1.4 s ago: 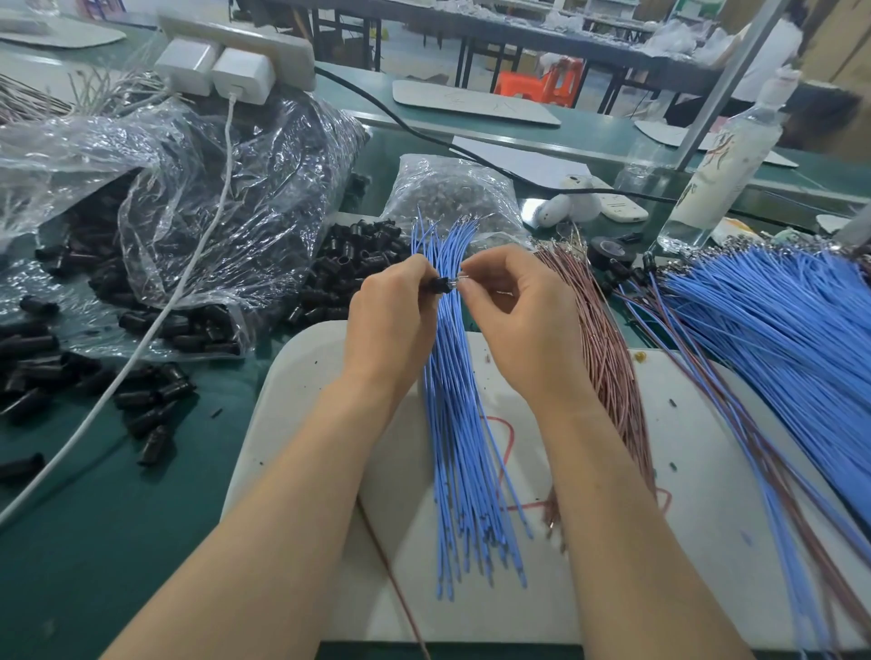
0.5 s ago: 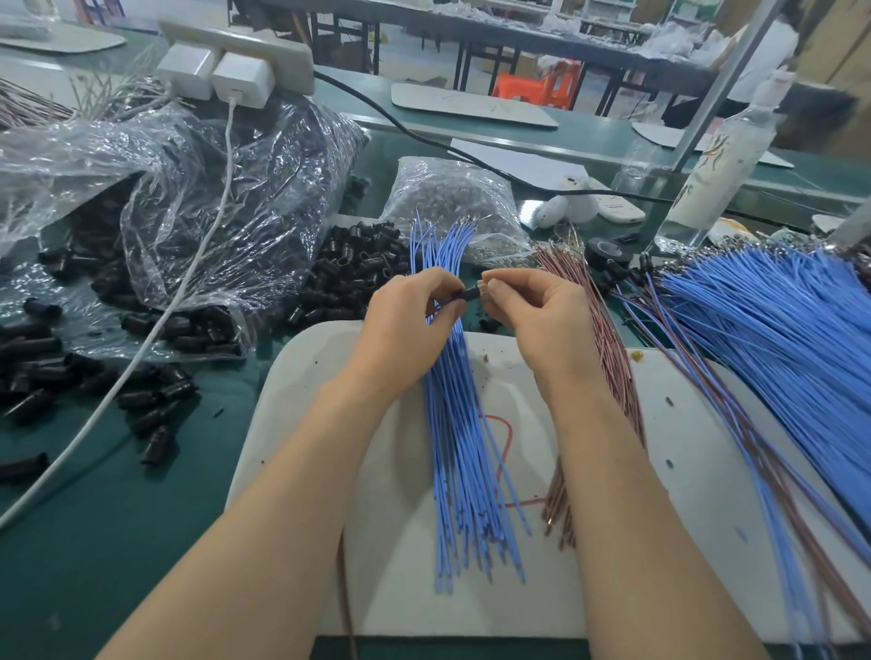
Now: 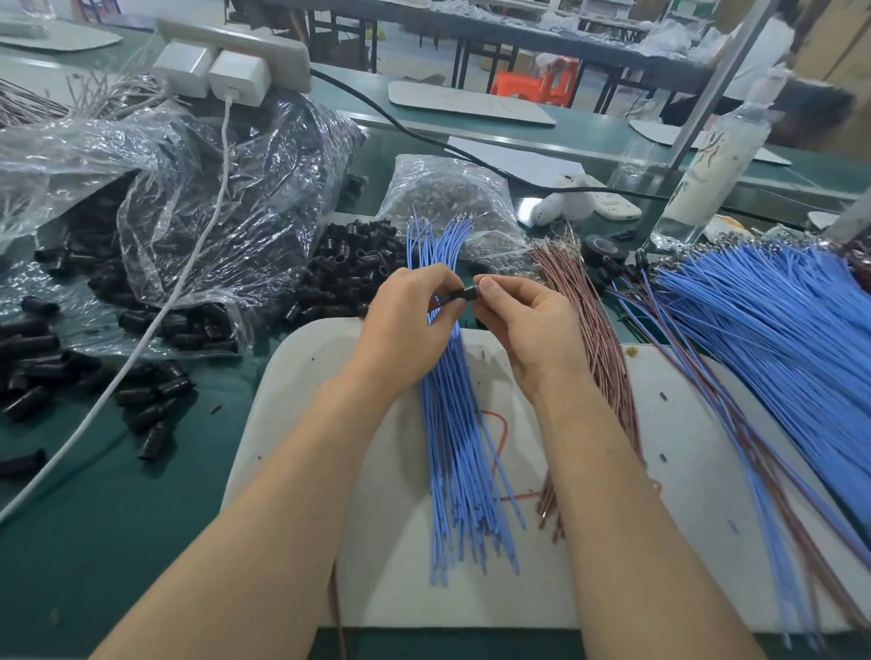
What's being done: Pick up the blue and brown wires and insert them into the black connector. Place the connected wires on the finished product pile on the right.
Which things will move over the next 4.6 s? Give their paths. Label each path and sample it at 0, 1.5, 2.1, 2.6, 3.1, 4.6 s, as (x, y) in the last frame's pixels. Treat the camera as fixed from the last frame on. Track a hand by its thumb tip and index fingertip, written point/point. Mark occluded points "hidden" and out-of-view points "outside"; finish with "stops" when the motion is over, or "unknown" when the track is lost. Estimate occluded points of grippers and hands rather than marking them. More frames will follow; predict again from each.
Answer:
black connector with blue and brown wires: (465, 293) (649, 260) hidden hidden hidden hidden
black connector: hidden hidden hidden (458, 248) hidden (469, 287)
left hand: (459, 297)/(459, 290) (638, 243)/(650, 240) (283, 211)/(298, 195) (447, 256)/(456, 252) (419, 267)/(413, 258) (467, 284)/(482, 285)
right hand: (480, 282)/(476, 280) (612, 317)/(627, 311) (407, 281)/(398, 262) (466, 241)/(459, 231) (439, 304)/(445, 306) (480, 274)/(475, 275)

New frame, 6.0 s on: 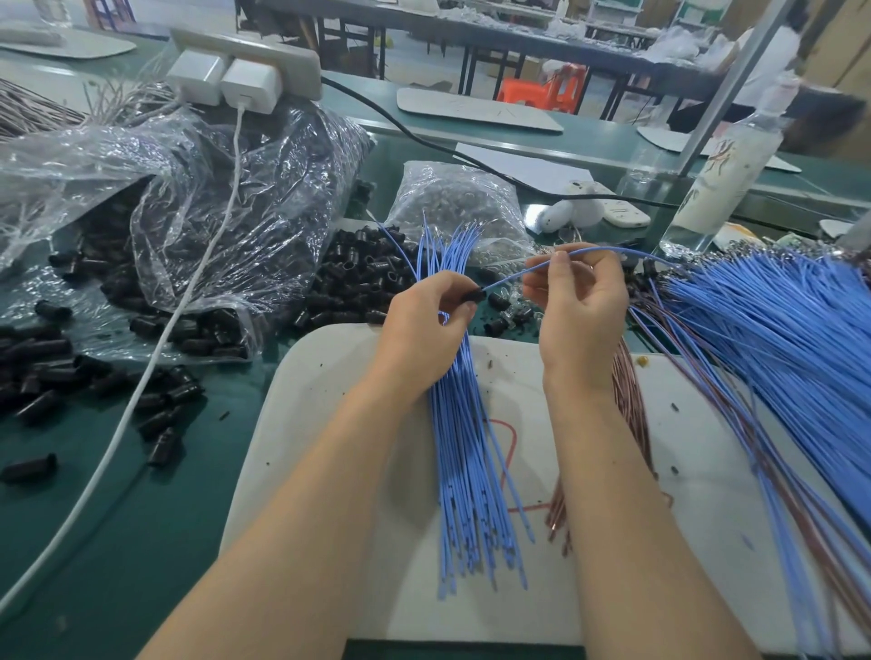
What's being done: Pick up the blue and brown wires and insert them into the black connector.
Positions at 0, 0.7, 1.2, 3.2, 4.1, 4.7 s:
black connector: (472, 295) (493, 286) (493, 275) (468, 272) (446, 265) (427, 257)
blue wire: (585, 250) (578, 260) (577, 250) (419, 489) (410, 469) (397, 455)
left hand: (469, 302)/(484, 293) (500, 291)/(502, 287) (501, 284)/(508, 281) (464, 274)/(468, 278) (446, 271)/(456, 274) (427, 266)/(433, 266)
right hand: (561, 255)/(556, 255) (525, 246)/(497, 236) (543, 242)/(506, 235) (469, 299)/(463, 303) (472, 293)/(477, 315) (605, 318)/(605, 325)

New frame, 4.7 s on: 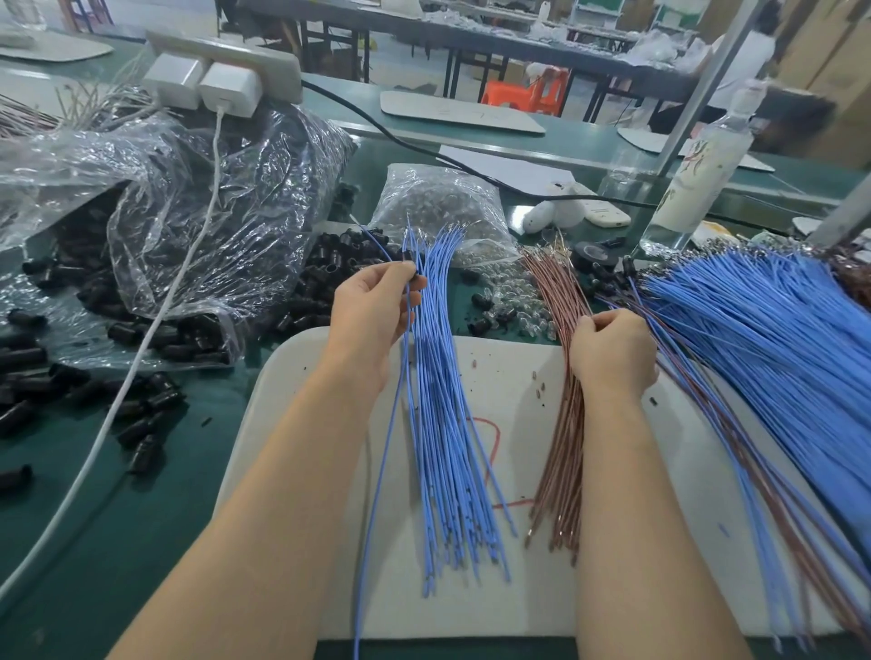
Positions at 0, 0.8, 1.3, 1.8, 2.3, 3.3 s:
black connector: (410, 259) (419, 262) (437, 243) (464, 296) stops
blue wire: (384, 456) (388, 463) (401, 479) (394, 474) (392, 466) (436, 318)
brown wire: hidden (579, 393) (480, 423) (587, 272) (519, 270) (559, 254)
left hand: (410, 267)/(416, 267) (419, 270)/(426, 269) (438, 257)/(453, 249) (461, 293)/(466, 293) (461, 294)/(461, 291) (461, 306)/(465, 296)
right hand: (587, 315)/(587, 322) (582, 303)/(586, 317) (446, 311)/(444, 317) (608, 265)/(597, 262) (504, 271)/(488, 283) (498, 263)/(486, 289)

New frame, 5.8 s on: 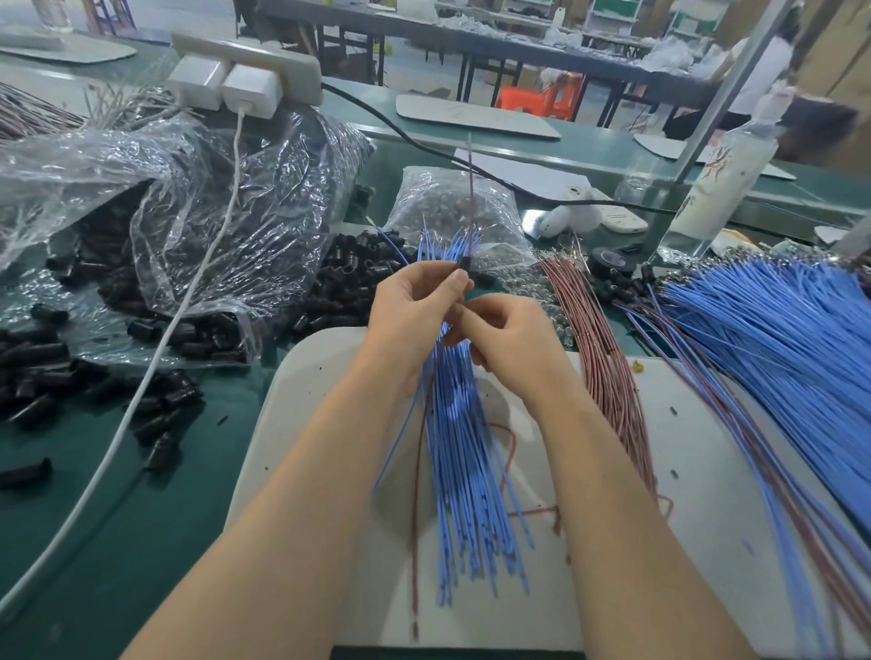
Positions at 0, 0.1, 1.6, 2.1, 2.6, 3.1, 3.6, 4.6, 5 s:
black connector: hidden (462, 264) hidden hidden (489, 293) (491, 296) (494, 297) (448, 298) (460, 292)
brown wire: (419, 429) (413, 429) (405, 457) (408, 465) (403, 478) (401, 478) (402, 477) (376, 577) (360, 608)
right hand: (445, 305)/(443, 324) (437, 318)/(436, 339) (427, 326)/(424, 349) (468, 304)/(461, 309) (487, 306)/(472, 294) (490, 310)/(482, 312) (492, 312)/(476, 301) (456, 284)/(462, 286) (564, 319)/(548, 307)

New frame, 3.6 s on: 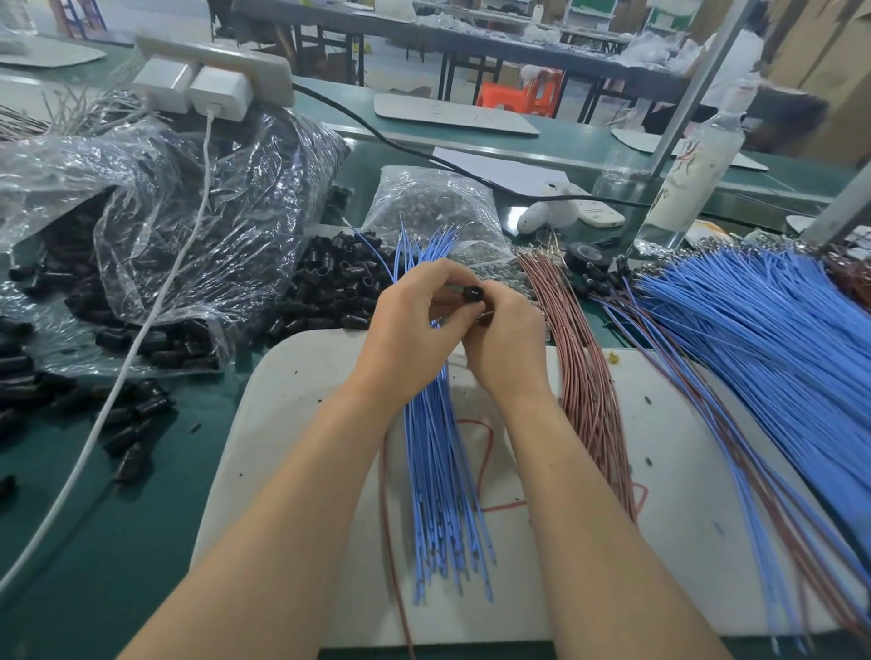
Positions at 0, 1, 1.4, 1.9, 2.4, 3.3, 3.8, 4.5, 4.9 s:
black connector: (471, 294) (426, 296) (437, 289) (450, 293) (445, 290) (437, 289) (432, 287) (436, 296) (456, 304)
brown wire: (384, 476) (361, 577) (345, 609) (350, 604) (349, 605) (348, 606) (348, 610) (347, 624) (327, 656)
small metal insert: hidden hidden hidden hidden hidden (497, 287) (448, 277) (448, 288) (468, 297)
left hand: (470, 292)/(478, 281) (431, 297)/(434, 298) (438, 292)/(441, 297) (450, 298)/(454, 291) (445, 293)/(451, 292) (440, 290)/(444, 290) (434, 287)/(439, 296) (432, 288)/(435, 301) (457, 308)/(457, 298)
right hand: (470, 308)/(455, 299) (432, 282)/(438, 284) (543, 313)/(527, 303) (505, 318)/(489, 302) (495, 314)/(487, 308) (500, 290)/(497, 279) (457, 275)/(451, 259) (458, 280)/(451, 277) (475, 293)/(472, 286)

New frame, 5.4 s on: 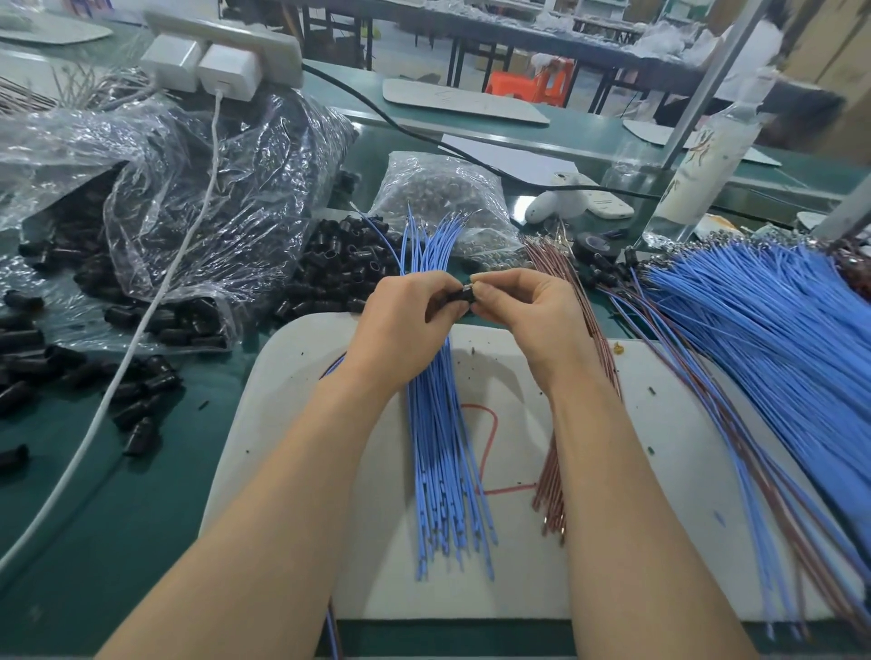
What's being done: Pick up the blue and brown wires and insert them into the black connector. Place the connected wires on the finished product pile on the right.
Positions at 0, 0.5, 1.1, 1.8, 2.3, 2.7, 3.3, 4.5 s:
black connector: (461, 294) (463, 288) (601, 94) (664, 270) hidden hidden hidden hidden
blue wire: (333, 365) (328, 373) (719, 272) (769, 443) hidden hidden hidden hidden
brown wire: (328, 633) (330, 628) (726, 273) (770, 467) hidden hidden hidden hidden
black connector: hidden hidden hidden hidden hidden hidden (352, 261) (468, 352)
left hand: (462, 301)/(464, 293) (466, 296)/(463, 294) (597, 44)/(599, 63) (656, 260)/(668, 260) (243, 401)/(276, 363) (415, 262)/(436, 249) (285, 199)/(283, 180) (411, 267)/(419, 260)
right hand: (474, 287)/(473, 280) (473, 273)/(469, 278) (734, 293)/(719, 294) (662, 288)/(671, 286) (398, 400)/(396, 397) (424, 321)/(409, 323) (361, 263)/(346, 245) (496, 279)/(490, 270)

